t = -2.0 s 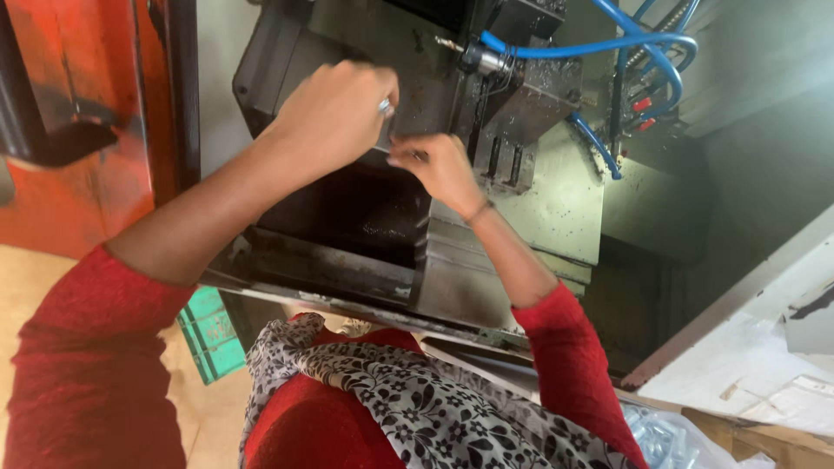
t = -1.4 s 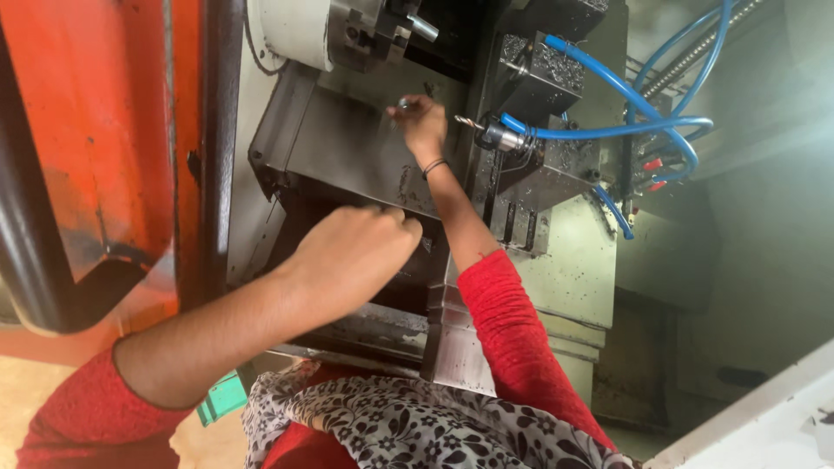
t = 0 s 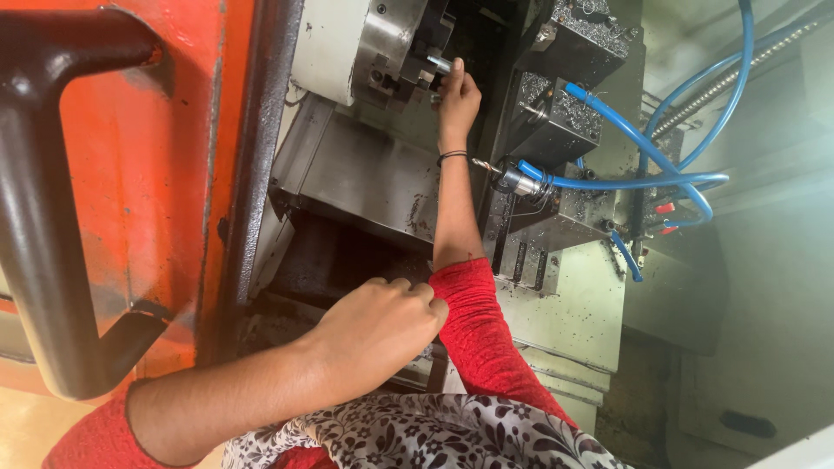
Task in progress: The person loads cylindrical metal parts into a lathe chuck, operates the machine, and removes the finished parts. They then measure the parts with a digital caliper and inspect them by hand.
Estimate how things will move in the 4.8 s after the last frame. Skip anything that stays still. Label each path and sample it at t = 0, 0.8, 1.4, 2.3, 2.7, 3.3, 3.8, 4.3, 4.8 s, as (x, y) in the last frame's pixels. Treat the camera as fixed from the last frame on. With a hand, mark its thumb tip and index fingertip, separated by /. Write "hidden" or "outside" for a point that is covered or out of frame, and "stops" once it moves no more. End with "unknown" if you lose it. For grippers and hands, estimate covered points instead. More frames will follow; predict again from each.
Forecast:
threaded silver metal sleeve: (440, 63) (445, 62) (444, 69) (441, 71) (439, 73) (426, 127) (453, 208) (492, 285) (490, 300)
silver metal sleeve: (437, 99) (440, 94) (432, 125) (439, 105) (438, 104) (411, 152) (422, 227) (468, 250) (461, 263)
bunch of silver metal sleeves: hidden hidden hidden hidden hidden hidden (356, 291) (386, 307) (384, 321)
left hand: (397, 333)/(410, 319) (393, 334)/(411, 319) (390, 333)/(405, 317) (389, 337)/(404, 324) (383, 340)/(400, 323) (374, 337)/(394, 313) (398, 250)/(395, 219) (452, 308)/(449, 265) (453, 321)/(453, 282)
right hand: (457, 65)/(442, 83) (455, 69)/(450, 66) (446, 97)/(440, 93) (454, 77)/(453, 68) (450, 78)/(446, 73) (440, 139)/(430, 135) (490, 227)/(466, 201) (515, 312)/(524, 275) (516, 327)/(522, 284)

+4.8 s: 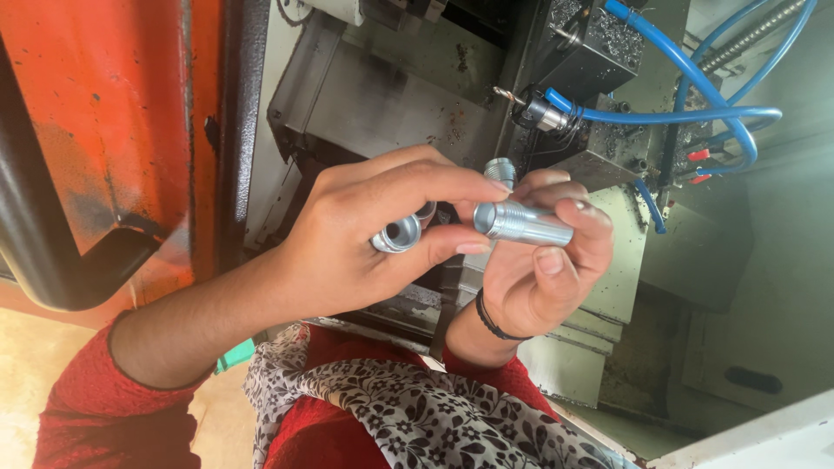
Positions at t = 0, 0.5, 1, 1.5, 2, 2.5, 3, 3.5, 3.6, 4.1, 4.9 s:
threaded silver metal sleeve: (523, 224) (518, 230) (514, 239) (508, 243) (493, 206) (496, 212) (495, 215) (490, 210) (490, 210) (461, 219) (416, 376)
silver metal sleeve: (499, 173) (495, 180) (489, 186) (477, 188) hidden hidden hidden hidden hidden hidden hidden
bunch of silver metal sleeves: (400, 231) (398, 238) (396, 245) (399, 245) (382, 193) (390, 197) (395, 200) (394, 199) (394, 199) (378, 214) (355, 394)
left hand: (478, 241)/(487, 194) (473, 245)/(482, 200) (471, 254)/(490, 206) (468, 257)/(487, 213) (448, 194)/(461, 183) (458, 199)/(468, 188) (461, 201)/(472, 191) (459, 199)/(471, 184) (458, 199)/(470, 183) (446, 258)/(464, 203) (375, 384)/(385, 376)
right hand: (543, 260)/(559, 212) (554, 261)/(545, 214) (561, 267)/(530, 222) (583, 263)/(518, 250) (514, 236)/(521, 194) (534, 233)/(509, 209) (550, 232)/(503, 234) (538, 224)/(499, 223) (537, 223)/(498, 224) (509, 230)/(477, 222) (411, 405)/(415, 380)

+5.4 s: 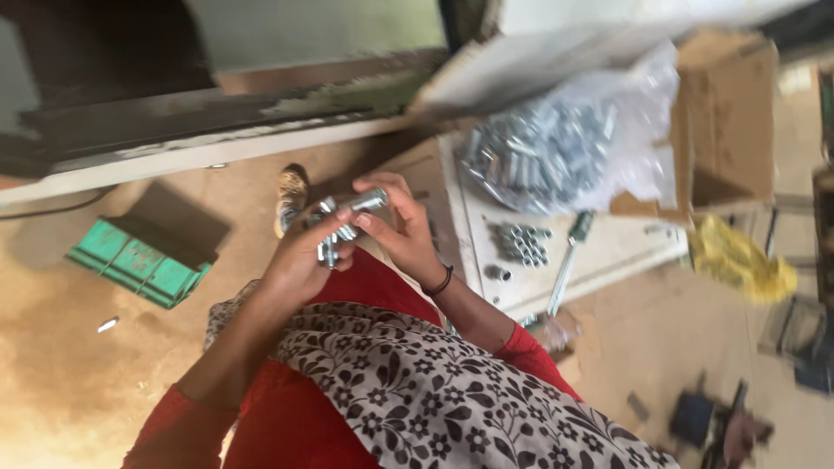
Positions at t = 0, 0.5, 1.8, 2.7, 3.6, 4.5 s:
threaded silver metal sleeve: (365, 202) (391, 213) (312, 244) (299, 241) (304, 247) (290, 249)
bunch of silver metal sleeves: (330, 234) (354, 235) (267, 265) (249, 263) (258, 263) (246, 269)
metal threaded nut fitting: (496, 272) hidden (353, 230) (354, 219) (344, 237) (328, 237)
left hand: (340, 209)/(351, 204) (370, 220)/(378, 211) (305, 259)/(301, 235) (287, 258)/(290, 235) (297, 264)/(297, 242) (281, 261)/(280, 240)
right hand: (367, 219)/(365, 191) (482, 263)/(495, 250) (351, 237)/(340, 218) (362, 241)/(355, 225) (348, 240)/(328, 209) (333, 236)/(327, 221)

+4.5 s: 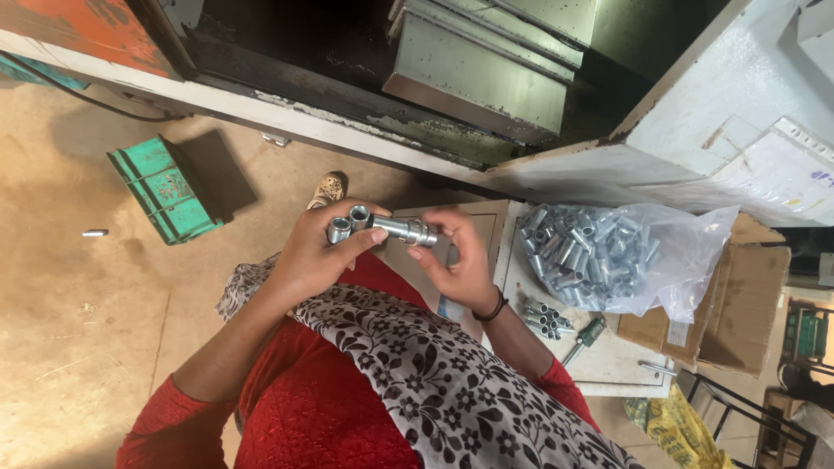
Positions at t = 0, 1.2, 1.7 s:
right hand: (429, 236)/(423, 220) (423, 237)/(399, 242) (412, 241)/(409, 226)

